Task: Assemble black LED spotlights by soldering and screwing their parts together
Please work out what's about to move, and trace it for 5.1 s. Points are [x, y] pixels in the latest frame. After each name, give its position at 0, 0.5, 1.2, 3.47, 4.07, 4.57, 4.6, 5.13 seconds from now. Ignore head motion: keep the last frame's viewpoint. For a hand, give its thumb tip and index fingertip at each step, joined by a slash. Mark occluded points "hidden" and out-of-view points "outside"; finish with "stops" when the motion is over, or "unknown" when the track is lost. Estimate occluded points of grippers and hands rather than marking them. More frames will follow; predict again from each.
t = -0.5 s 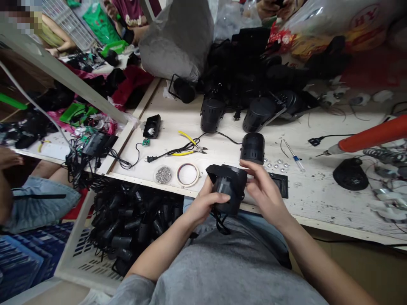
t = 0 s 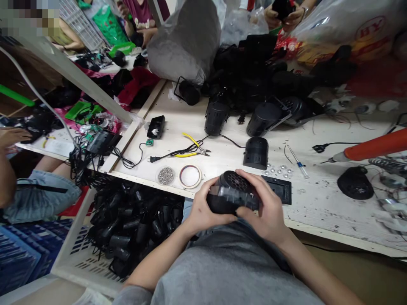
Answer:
white LED plate wired to green circuit board and motor: [149, 142] [149, 142] [149, 142] [149, 142] [144, 157] [141, 140] [140, 138] [112, 130]
left hand: [239, 217]/[222, 178] [242, 207]/[228, 182] [240, 221]/[223, 174] unknown
right hand: [238, 206]/[240, 170] [237, 179]/[232, 167] [238, 176]/[233, 167] [219, 200]/[220, 198] [209, 201]/[212, 202] unknown

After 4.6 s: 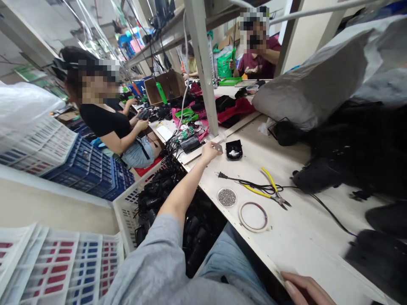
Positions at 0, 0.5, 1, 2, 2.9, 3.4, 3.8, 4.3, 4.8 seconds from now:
white LED plate wired to green circuit board and motor: [218, 149] [212, 137] [229, 204] outside outside outside outside outside outside
flat black rectangular base: outside outside outside outside outside outside outside outside [355, 292]
left hand: [223, 153]/[220, 146] [215, 138]/[214, 134] [235, 207]/[225, 204] outside unknown

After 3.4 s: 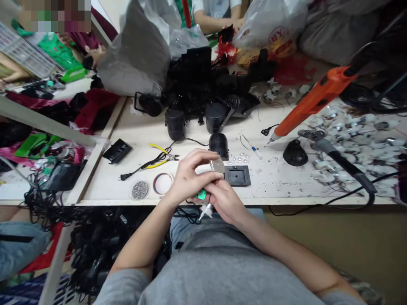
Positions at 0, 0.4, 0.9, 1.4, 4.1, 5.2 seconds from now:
white LED plate wired to green circuit board and motor: [214, 174] [226, 200] [241, 182] [222, 181] hidden hidden
flat black rectangular base: [238, 175] [244, 176] [245, 175] [225, 173] [223, 169] [223, 169]
left hand: [221, 172]/[219, 157] [238, 180]/[246, 167] [247, 184]/[248, 168] [226, 180]/[231, 169] unknown
right hand: [199, 178]/[197, 178] [221, 198]/[217, 194] [236, 195]/[230, 190] [215, 189]/[212, 187] unknown

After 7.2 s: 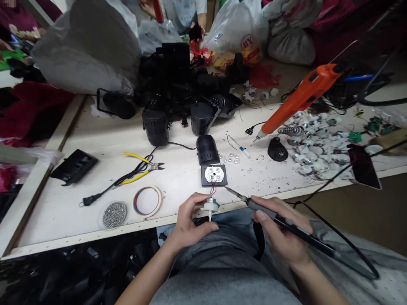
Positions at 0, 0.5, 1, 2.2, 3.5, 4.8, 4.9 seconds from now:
white LED plate wired to green circuit board and motor: [214, 185] [213, 184] [213, 184] [213, 186] [224, 180] stops
gray and black soldering iron: [286, 225] [277, 215] [272, 216] [273, 221] hidden outside outside
left hand: [216, 225]/[210, 197] [215, 225]/[210, 198] [216, 224]/[209, 198] [216, 229]/[209, 201] [258, 110]/[255, 108] unknown
right hand: [257, 210]/[251, 199] [245, 198]/[237, 192] [242, 198]/[234, 191] [241, 200]/[234, 193] unknown

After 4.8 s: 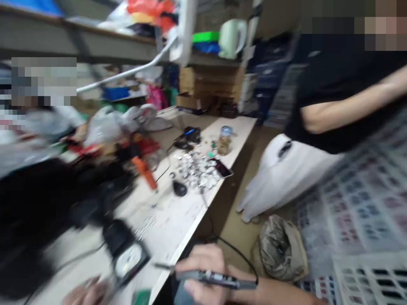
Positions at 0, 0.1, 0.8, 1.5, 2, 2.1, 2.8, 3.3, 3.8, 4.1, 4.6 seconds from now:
white LED plate wired to green circuit board and motor: [129, 263] [129, 263] [118, 276] [125, 266] stops
gray and black soldering iron: [210, 277] [204, 287] [181, 273] [175, 259] [170, 258] [169, 258] [172, 252] [169, 253] [168, 253] [169, 253] [166, 255]
right hand: [187, 280]/[174, 272] [183, 288]/[165, 285] [169, 276]/[154, 272] [162, 266]/[147, 262] [154, 265]/[142, 265] [154, 264]/[142, 264] [159, 260]/[147, 257] [155, 262]/[142, 260] [154, 262]/[142, 261] [153, 263]/[142, 261] [152, 263]/[139, 265]

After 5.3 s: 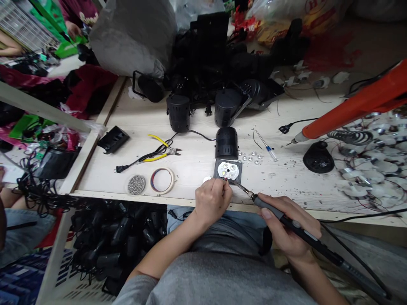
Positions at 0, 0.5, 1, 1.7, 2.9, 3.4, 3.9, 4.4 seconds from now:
gray and black soldering iron: [293, 225] [293, 226] [292, 232] [284, 231] [286, 242] [281, 238] [278, 235] [284, 238]
right hand: [263, 207]/[258, 194] [264, 209]/[259, 196] [261, 212]/[254, 200] [254, 208]/[248, 196] [260, 217]/[253, 207] [253, 211]/[247, 201] [251, 209]/[245, 199] [256, 213]/[249, 201]

